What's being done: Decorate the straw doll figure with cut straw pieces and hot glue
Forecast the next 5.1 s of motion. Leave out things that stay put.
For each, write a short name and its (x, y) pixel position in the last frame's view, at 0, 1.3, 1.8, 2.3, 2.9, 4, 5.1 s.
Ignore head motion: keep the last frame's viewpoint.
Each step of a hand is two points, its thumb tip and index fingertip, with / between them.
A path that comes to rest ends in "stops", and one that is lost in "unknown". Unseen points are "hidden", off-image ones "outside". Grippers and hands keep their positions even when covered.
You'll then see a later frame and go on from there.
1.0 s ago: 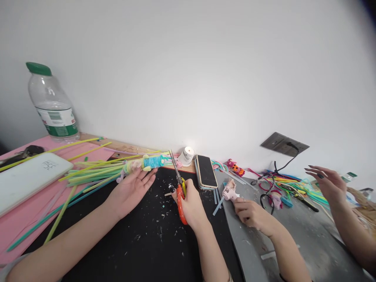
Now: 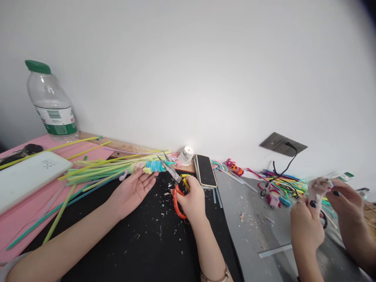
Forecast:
pastel straw doll figure: (146, 168) (147, 169) (147, 168) (148, 169) (151, 176) (159, 184) (161, 183)
orange and yellow scissors: (177, 184) (178, 185) (176, 186) (181, 186) (174, 190) (175, 194) (175, 194)
left hand: (144, 169)/(143, 170) (143, 169)/(146, 168) (142, 169)/(145, 169) (142, 170)/(147, 167) (148, 170)/(153, 175) (158, 180)/(163, 181) (159, 182)/(163, 180)
right hand: (175, 189)/(181, 183) (184, 190)/(184, 192) (173, 190)/(181, 190) (182, 190)/(184, 195) (178, 192)/(177, 182) (171, 191)/(172, 197) (167, 196)/(176, 186)

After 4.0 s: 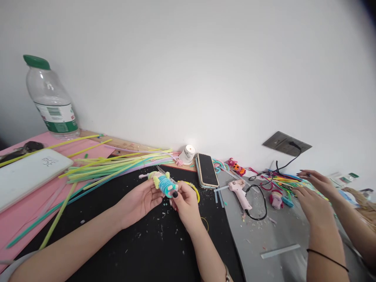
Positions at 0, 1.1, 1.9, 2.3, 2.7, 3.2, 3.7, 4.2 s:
pastel straw doll figure: (160, 183) (163, 182) (176, 205) (167, 204) (166, 207) stops
left hand: (160, 179)/(165, 180) (160, 180)/(165, 179) (163, 181)/(162, 178) (169, 193)/(172, 180) (169, 193)/(171, 184) (168, 193)/(169, 184) stops
right hand: (174, 190)/(174, 197) (169, 195)/(178, 185) (182, 181)/(184, 190) (175, 187)/(177, 181) (177, 189)/(173, 183) (176, 189)/(172, 183) (174, 191)/(172, 183) (173, 191)/(170, 184)

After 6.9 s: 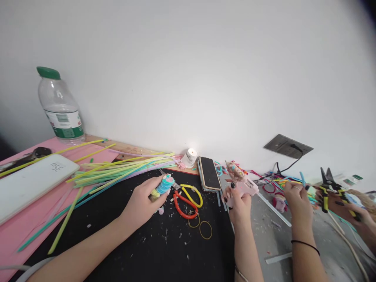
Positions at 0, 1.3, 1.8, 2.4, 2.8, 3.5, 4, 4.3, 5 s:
pink hot glue gun: (241, 183) (203, 197) (203, 197) (203, 196) (203, 198) (202, 199) (202, 199) (202, 199) (203, 196)
left hand: (167, 190)/(170, 178) (161, 189)/(172, 179) (163, 191)/(174, 180) (163, 191)/(174, 180) (161, 191)/(173, 181) stops
right hand: (232, 184)/(228, 182) (199, 206)/(197, 206) (198, 206)/(197, 207) (199, 206)/(197, 206) (198, 209)/(196, 205) (197, 209)/(195, 202) (197, 210)/(195, 207) (196, 210)/(193, 205) (197, 206)/(198, 207)

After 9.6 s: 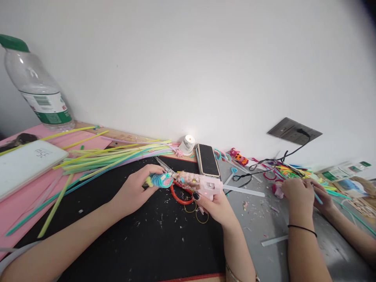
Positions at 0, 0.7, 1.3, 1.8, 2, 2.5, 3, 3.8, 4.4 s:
right hand: (195, 194)/(190, 188) (193, 193)/(187, 183) (191, 196)/(186, 185) (191, 195)/(188, 189) (192, 194)/(190, 190) (192, 197)/(188, 191) (193, 196)/(188, 191) (192, 196)/(191, 195) (192, 196)/(188, 191)

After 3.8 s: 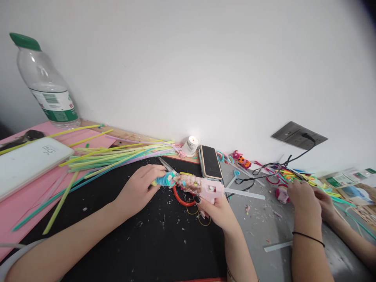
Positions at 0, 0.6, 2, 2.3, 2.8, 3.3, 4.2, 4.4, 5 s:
right hand: (196, 198)/(194, 197) (196, 198)/(191, 193) (198, 195)/(197, 193) (197, 199)/(194, 195) (196, 200)/(193, 198) (196, 199)/(190, 191) (196, 198)/(192, 191) (196, 197)/(191, 187) (195, 197)/(190, 186)

